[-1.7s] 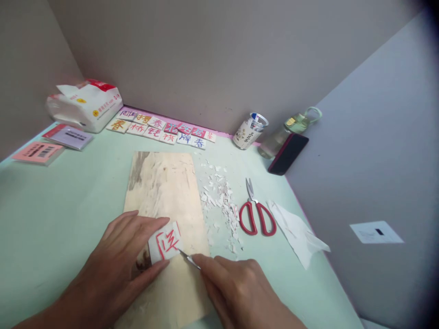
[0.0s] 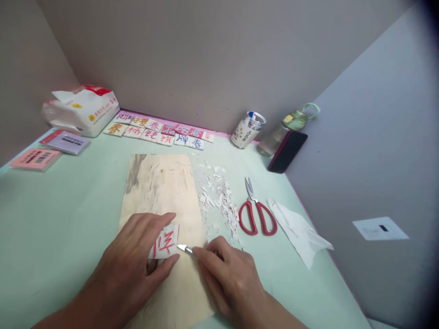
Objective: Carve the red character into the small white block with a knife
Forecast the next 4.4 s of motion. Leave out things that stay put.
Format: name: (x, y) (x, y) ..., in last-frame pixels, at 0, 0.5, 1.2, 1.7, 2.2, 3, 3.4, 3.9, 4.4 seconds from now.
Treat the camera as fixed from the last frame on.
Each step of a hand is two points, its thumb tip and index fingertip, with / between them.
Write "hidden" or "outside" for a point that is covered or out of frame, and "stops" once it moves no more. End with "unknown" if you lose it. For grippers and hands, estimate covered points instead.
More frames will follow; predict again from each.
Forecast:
silver craft knife: (200, 257) (194, 257) (194, 257) (192, 257) (191, 256) (194, 254) (195, 252) (195, 248) (197, 248)
left hand: (174, 247)/(175, 219) (161, 245)/(169, 212) (161, 245)/(165, 214) stops
right hand: (207, 263)/(193, 253) (201, 263)/(189, 250) (202, 266)/(189, 251) (199, 265)/(183, 250) (198, 265)/(184, 252) (199, 260)/(185, 251) (200, 256)/(187, 247) (201, 253)/(187, 245) (201, 250)/(189, 244)

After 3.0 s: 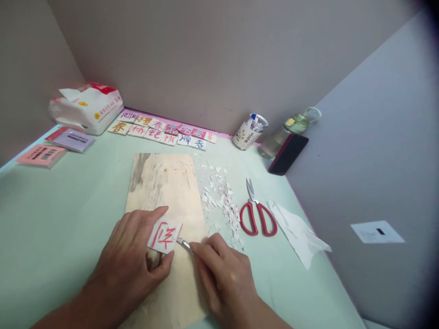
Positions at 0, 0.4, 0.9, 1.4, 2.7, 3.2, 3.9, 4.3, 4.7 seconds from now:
left hand: (165, 241)/(168, 209) (165, 241)/(167, 209) (164, 241)/(167, 211) (165, 241)/(168, 211) (159, 244)/(167, 214) (160, 241)/(166, 212) (162, 246)/(168, 219) stops
right hand: (202, 258)/(189, 249) (203, 254)/(191, 246) (204, 251)/(191, 244) (205, 249)/(192, 243) (198, 250)/(178, 232) (202, 249)/(178, 230) (207, 253)/(192, 247) (205, 261)/(194, 259) (206, 259)/(193, 250)

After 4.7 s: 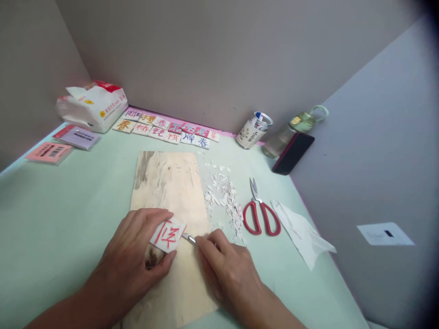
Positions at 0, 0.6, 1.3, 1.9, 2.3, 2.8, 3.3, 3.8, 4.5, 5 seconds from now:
small white block with red character: (168, 234) (168, 235) (170, 240) (169, 241) (169, 240) (170, 241) (170, 241) (169, 242) (169, 243) (169, 233)
silver craft knife: (202, 246) (203, 247) (209, 244) (207, 243) (205, 245) (204, 248) (206, 248) (204, 254) (206, 251) (215, 243)
left hand: (168, 242)/(172, 218) (168, 243)/(173, 218) (162, 248)/(178, 221) (161, 249)/(177, 222) (167, 250)/(176, 218) (171, 254)/(175, 218) (171, 254)/(174, 218) (173, 257)/(173, 217) (174, 257)/(173, 218) (165, 240)/(172, 218)
right hand: (209, 257)/(196, 247) (205, 251)/(193, 249) (216, 243)/(201, 240) (209, 248)/(203, 243) (211, 251)/(200, 245) (212, 253)/(198, 245) (217, 255)/(195, 249) (213, 263)/(194, 254) (213, 251)/(196, 247) (215, 245)/(200, 241)

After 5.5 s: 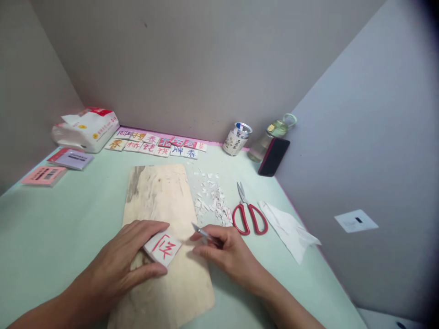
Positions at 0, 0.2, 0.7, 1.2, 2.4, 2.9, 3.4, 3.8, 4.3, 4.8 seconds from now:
small white block with red character: (163, 249) (161, 252) (157, 253) (162, 254) (163, 258) (161, 259) (161, 261) (162, 255) stops
silver craft knife: (211, 238) (190, 243) (177, 249) (181, 248) (220, 224) (181, 262) (183, 246) (210, 234) (197, 257) (196, 255)
left hand: (160, 258)/(163, 226) (161, 267)/(164, 229) (159, 267)/(163, 228) (169, 268)/(171, 237) (169, 268)/(170, 240) (169, 274)/(169, 240) (169, 271)/(170, 239) (168, 264)/(170, 236) (164, 258)/(169, 230) (162, 258)/(169, 230)
right hand: (190, 251)/(188, 245) (181, 266)/(172, 244) (168, 258)/(166, 259) (188, 249)/(178, 250) (202, 222)/(220, 236) (178, 258)/(164, 264) (189, 241)/(180, 247) (214, 234)/(200, 231) (204, 261)/(190, 256) (202, 259)/(188, 257)

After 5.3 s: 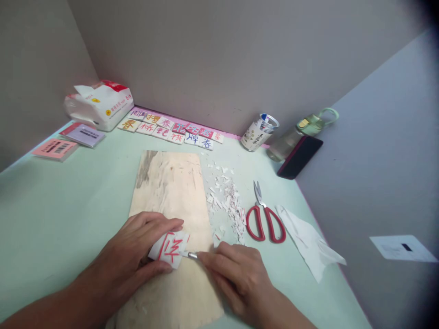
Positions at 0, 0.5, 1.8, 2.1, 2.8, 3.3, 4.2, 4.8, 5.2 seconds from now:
silver craft knife: (206, 260) (204, 261) (212, 254) (210, 260) (207, 261) (207, 259) (207, 261) (206, 267) (206, 260)
left hand: (170, 254)/(179, 224) (171, 257)/(176, 226) (173, 260)/(177, 231) (172, 260)/(179, 232) (174, 263)/(179, 232) stops
right hand: (211, 266)/(198, 262) (213, 271)/(198, 256) (222, 261)/(209, 256) (221, 265)/(207, 263) (214, 265)/(200, 263) (216, 264)/(202, 260) (214, 267)/(201, 265) (222, 286)/(204, 264) (220, 275)/(204, 258)

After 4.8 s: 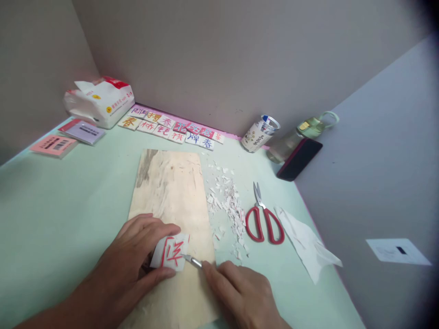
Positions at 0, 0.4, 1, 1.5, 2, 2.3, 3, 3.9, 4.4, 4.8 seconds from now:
silver craft knife: (206, 268) (205, 260) (207, 264) (207, 266) (208, 264) (207, 262) (203, 265) (208, 266) (207, 261) (208, 259)
right hand: (222, 286)/(204, 265) (219, 275)/(203, 258) (219, 276)/(205, 264) (220, 276)/(205, 261) (220, 279)/(207, 260) (219, 278)/(205, 260) (215, 277)/(201, 261) (223, 280)/(208, 262) (222, 277)/(208, 260) (224, 271)/(207, 257)

